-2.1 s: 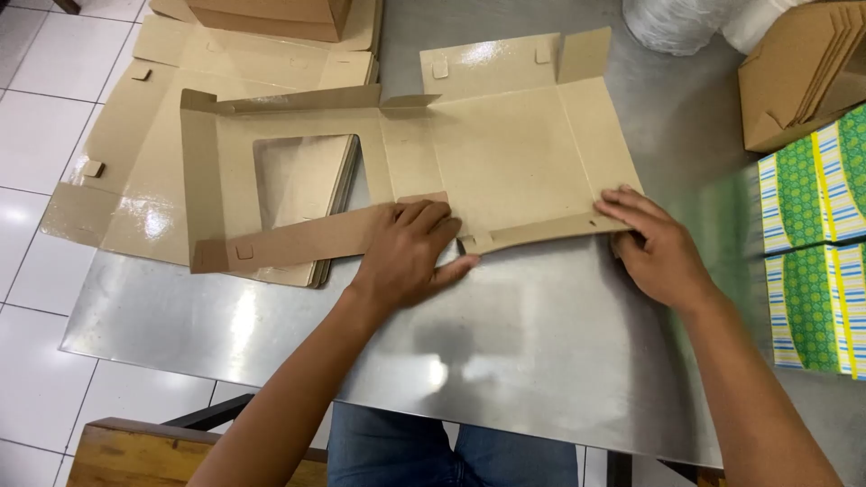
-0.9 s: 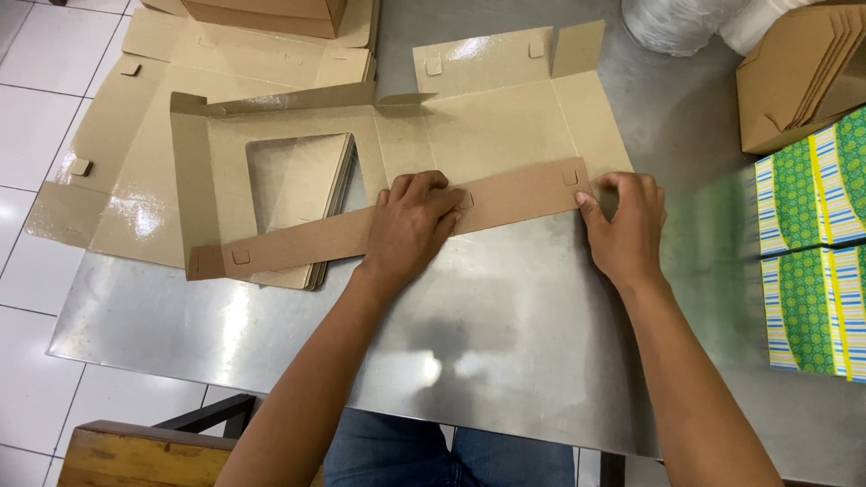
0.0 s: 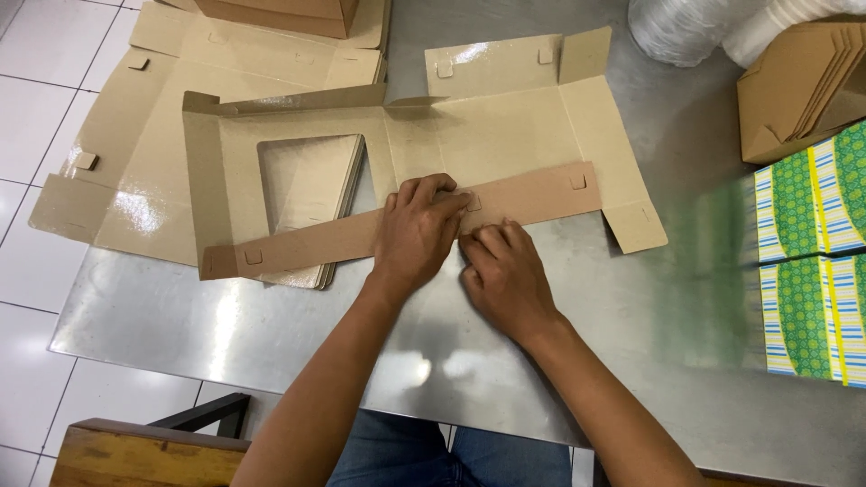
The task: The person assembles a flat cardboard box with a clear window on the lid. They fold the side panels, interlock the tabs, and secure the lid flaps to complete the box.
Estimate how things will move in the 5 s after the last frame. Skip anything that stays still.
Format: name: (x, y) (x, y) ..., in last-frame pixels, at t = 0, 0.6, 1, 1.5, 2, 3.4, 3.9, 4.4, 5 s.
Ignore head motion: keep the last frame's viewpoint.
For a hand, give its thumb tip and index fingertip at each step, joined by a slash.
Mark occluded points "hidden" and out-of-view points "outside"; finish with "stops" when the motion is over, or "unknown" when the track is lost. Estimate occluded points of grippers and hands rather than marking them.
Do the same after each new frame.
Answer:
brown cardboard box with clear window lid: (426, 160) (426, 159) (426, 160) (427, 160) (426, 161) (423, 160) (420, 178) (421, 153) (331, 176)
left hand: (458, 216)/(467, 204) (456, 215)/(466, 203) (456, 215)/(466, 203) (455, 215)/(466, 203) (456, 215)/(466, 203) (453, 223)/(464, 209) (211, 256)/(119, 240) (85, 174)/(93, 208) (148, 242)/(108, 225)
right hand: (475, 259)/(463, 246) (511, 252)/(501, 235) (580, 239)/(573, 226) (599, 231)/(597, 216) (486, 253)/(480, 238) (602, 237)/(600, 212) (614, 263)/(603, 235) (591, 276)/(585, 243) (518, 311)/(524, 262)

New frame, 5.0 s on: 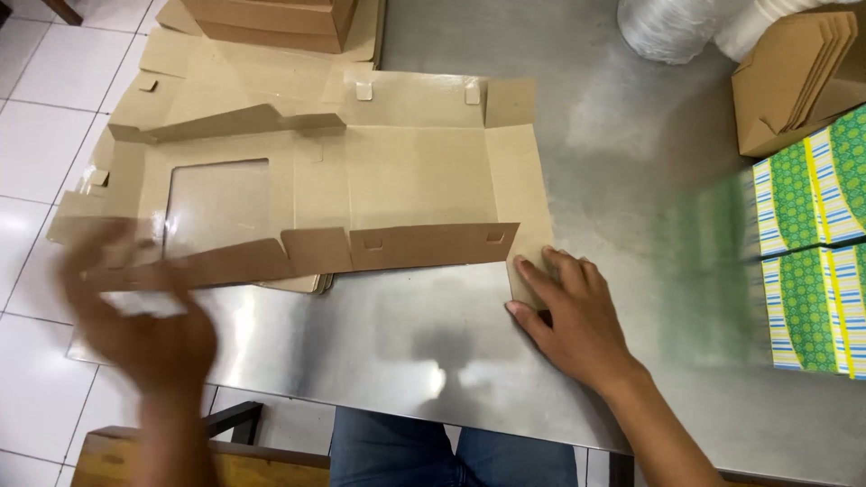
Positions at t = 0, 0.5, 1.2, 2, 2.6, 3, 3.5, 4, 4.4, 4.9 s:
left hand: (151, 248)/(113, 233) (522, 329)/(509, 252) (519, 258)/(505, 255) (498, 246)/(505, 237) stops
right hand: (514, 309)/(520, 261) (561, 311)/(545, 257) (556, 254)/(559, 255) (548, 254)/(548, 250) (518, 281)/(502, 267) (553, 277)/(537, 261) (546, 276)/(545, 262) (513, 288)/(500, 261) (552, 279)/(538, 260) (549, 282)/(538, 260)

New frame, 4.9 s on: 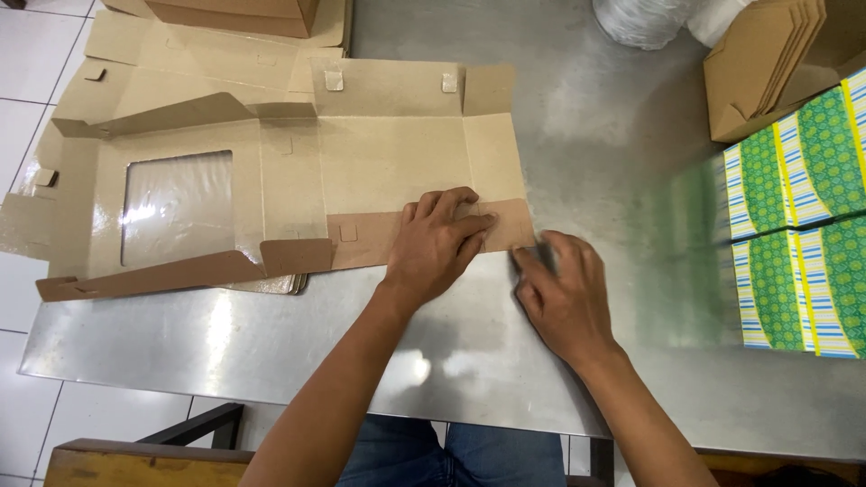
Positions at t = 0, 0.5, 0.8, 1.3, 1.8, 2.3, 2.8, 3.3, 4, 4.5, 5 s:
brown cardboard box with clear window lid: (300, 181) (299, 182) (299, 182) (300, 183) (309, 202) (452, 257) (510, 239) (511, 163) (495, 136) stops
left hand: (481, 237)/(486, 227) (481, 239)/(489, 226) (480, 237)/(487, 227) (480, 239)/(487, 226) (492, 263)/(497, 232) (577, 455)/(596, 390) (540, 447)/(595, 413) (456, 319)/(489, 270) (424, 317)/(422, 255) (443, 288)/(431, 267) (444, 244)/(430, 278)
right hand: (530, 273)/(518, 252) (517, 279)/(491, 257) (545, 275)/(522, 253) (503, 280)/(486, 255) (551, 278)/(551, 260) (646, 290)/(689, 240) (682, 314)/(694, 312) (652, 258)/(662, 291) (637, 247)/(628, 236) (625, 277)/(617, 263) (633, 251)/(624, 237)

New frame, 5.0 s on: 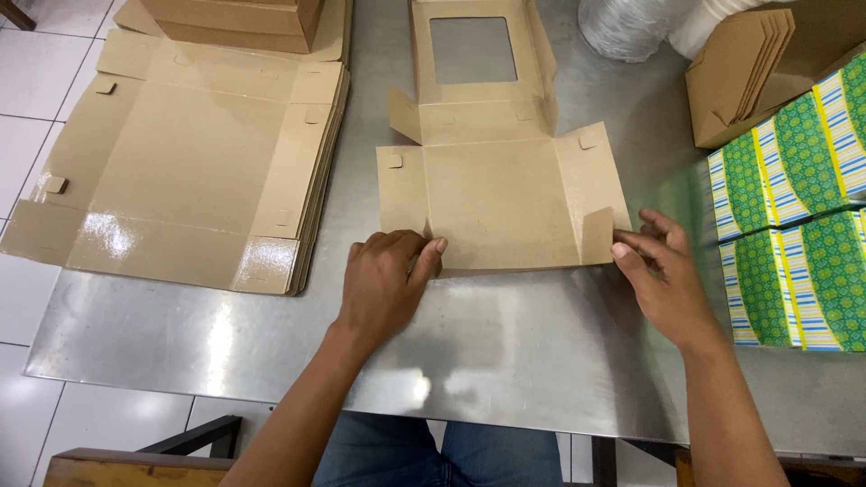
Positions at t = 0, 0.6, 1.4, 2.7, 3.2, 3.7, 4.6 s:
brown cardboard box with clear window lid: (489, 142) (490, 143) (495, 141) (514, 141) (521, 143) (521, 143) (505, 141)
left hand: (438, 243)/(425, 277) (440, 232)/(432, 231) (512, 236)/(516, 218) (556, 249)/(539, 264) (554, 248)/(546, 263) (558, 245)/(551, 262) (533, 251)/(519, 262)
right hand: (621, 250)/(613, 238) (601, 240)/(590, 239) (561, 259)/(555, 255) (570, 264)/(576, 229) (562, 260)/(563, 236) (564, 255)/(555, 265) (557, 253)/(551, 268)

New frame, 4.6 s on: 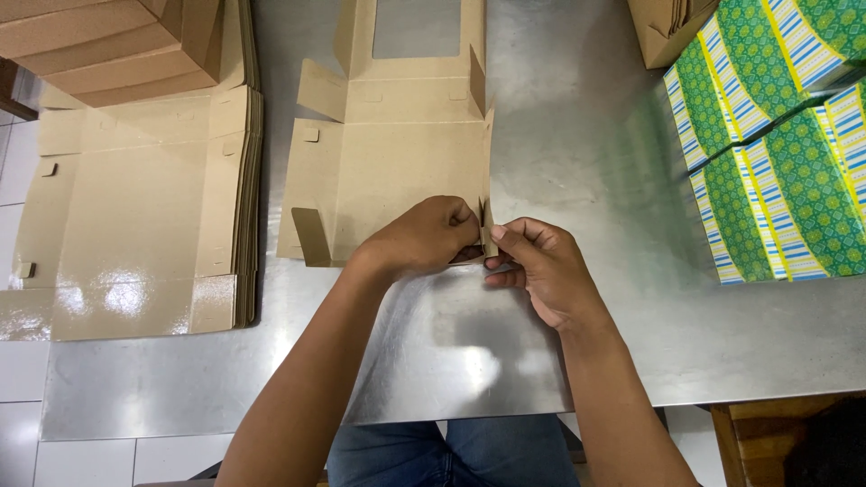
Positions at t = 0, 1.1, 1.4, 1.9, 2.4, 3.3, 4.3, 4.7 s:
brown cardboard box with clear window lid: (414, 123) (402, 125) (406, 129) (384, 142) (351, 159) (363, 151) stops
left hand: (476, 230)/(469, 243) (281, 209)/(253, 184) (329, 245)/(324, 248) (330, 271)/(339, 280) (333, 275)/(321, 303) (351, 274)/(373, 287) (352, 272)/(366, 285) (344, 270)/(363, 281)
right hand: (493, 229)/(492, 245) (506, 226)/(528, 249) (539, 221)/(548, 247) (523, 222)/(542, 241) (500, 202)/(530, 161) (380, 251)/(398, 270) (372, 253)/(395, 273) (382, 250)/(393, 271)

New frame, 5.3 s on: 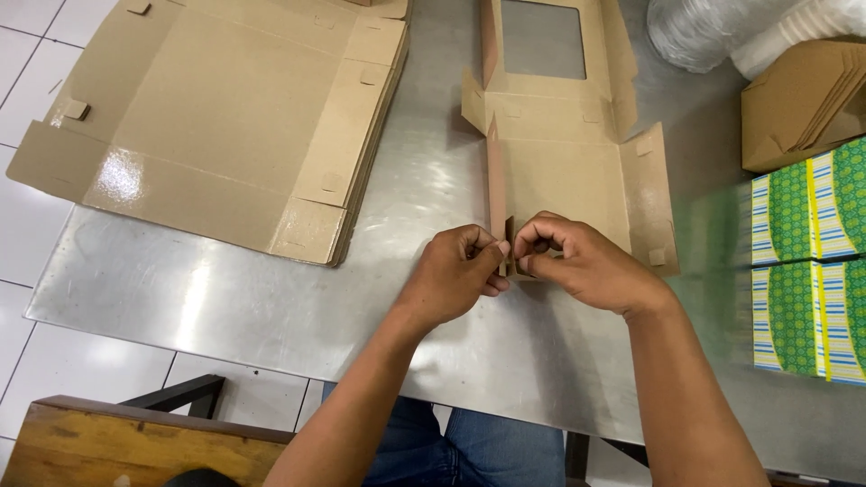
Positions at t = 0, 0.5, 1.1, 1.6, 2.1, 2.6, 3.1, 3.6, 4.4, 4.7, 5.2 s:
left hand: (500, 244)/(504, 260) (511, 246)/(504, 263) (509, 248)/(485, 253) (434, 230)/(417, 244) (428, 230)/(415, 245) (444, 234)/(431, 256) (490, 131)/(426, 131) (460, 99)/(468, 82) (513, 90)/(520, 47) (516, 92)/(520, 59) (505, 52)/(480, 86)
right hand: (523, 265)/(516, 263) (506, 264)/(506, 254) (529, 240)/(513, 230) (601, 246)/(601, 212) (602, 243)/(597, 216) (601, 243)/(597, 214) (600, 241)/(597, 212) (611, 177)/(636, 141) (615, 145)/(627, 70) (617, 122)/(611, 110) (629, 143)/(616, 144)

